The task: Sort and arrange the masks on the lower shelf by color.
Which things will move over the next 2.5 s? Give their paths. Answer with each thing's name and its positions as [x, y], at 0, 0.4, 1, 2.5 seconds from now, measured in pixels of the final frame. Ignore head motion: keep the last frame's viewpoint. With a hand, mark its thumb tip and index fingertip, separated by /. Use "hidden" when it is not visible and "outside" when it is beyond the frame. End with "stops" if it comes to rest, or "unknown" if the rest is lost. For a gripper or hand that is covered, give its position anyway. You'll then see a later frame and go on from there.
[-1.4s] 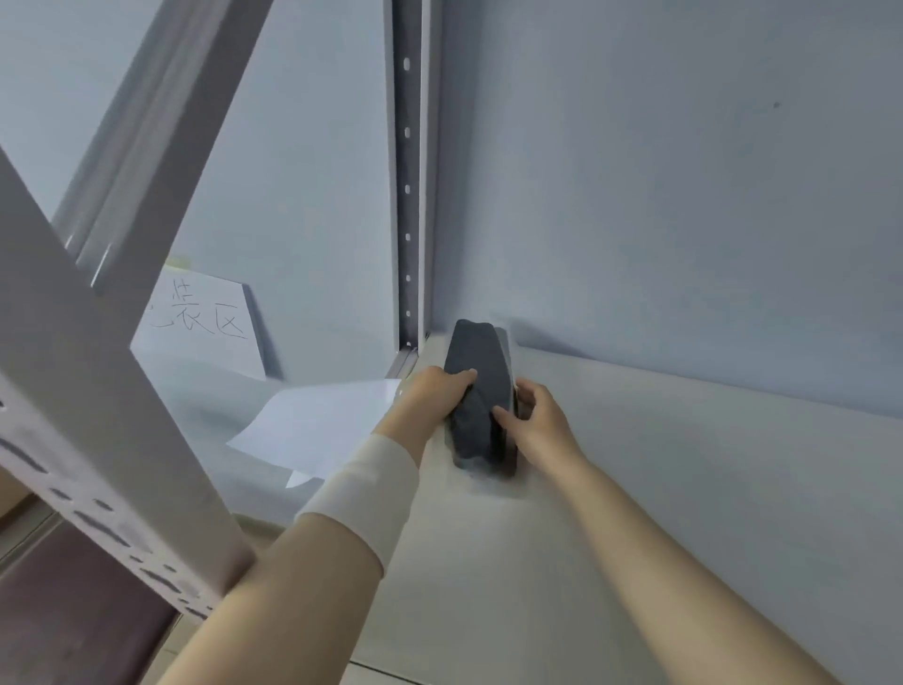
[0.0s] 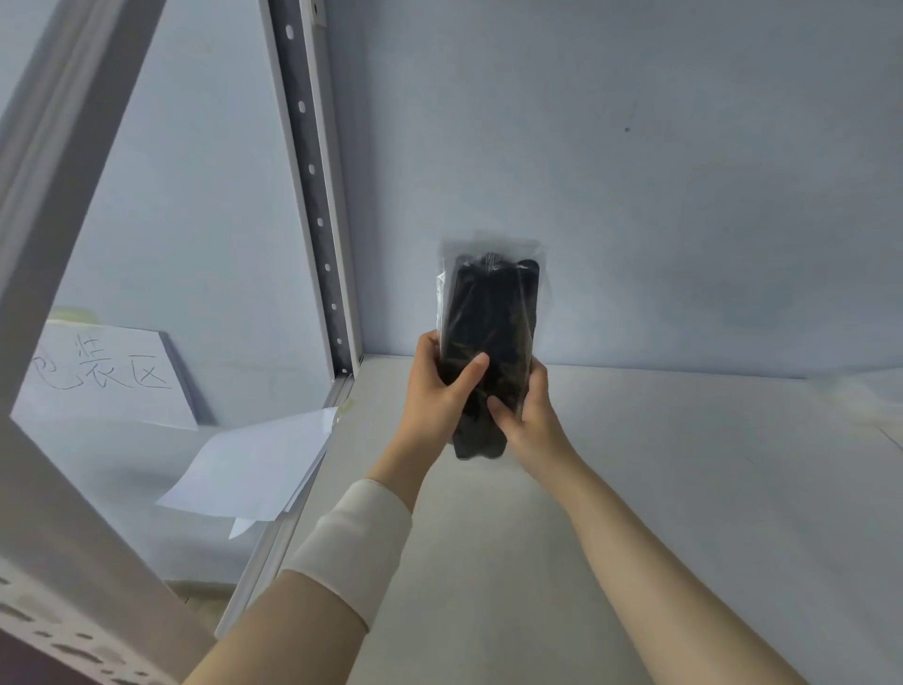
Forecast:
stack of black masks in clear wrappers: [488, 353] [572, 359] [759, 394] [734, 390]
left hand: [483, 354]/[461, 339] [551, 319]/[520, 319] [704, 383]/[689, 386] [673, 387]/[630, 384]
right hand: [486, 396]/[506, 353] [599, 409]/[600, 393] [820, 401]/[794, 389] [788, 415]/[761, 364]

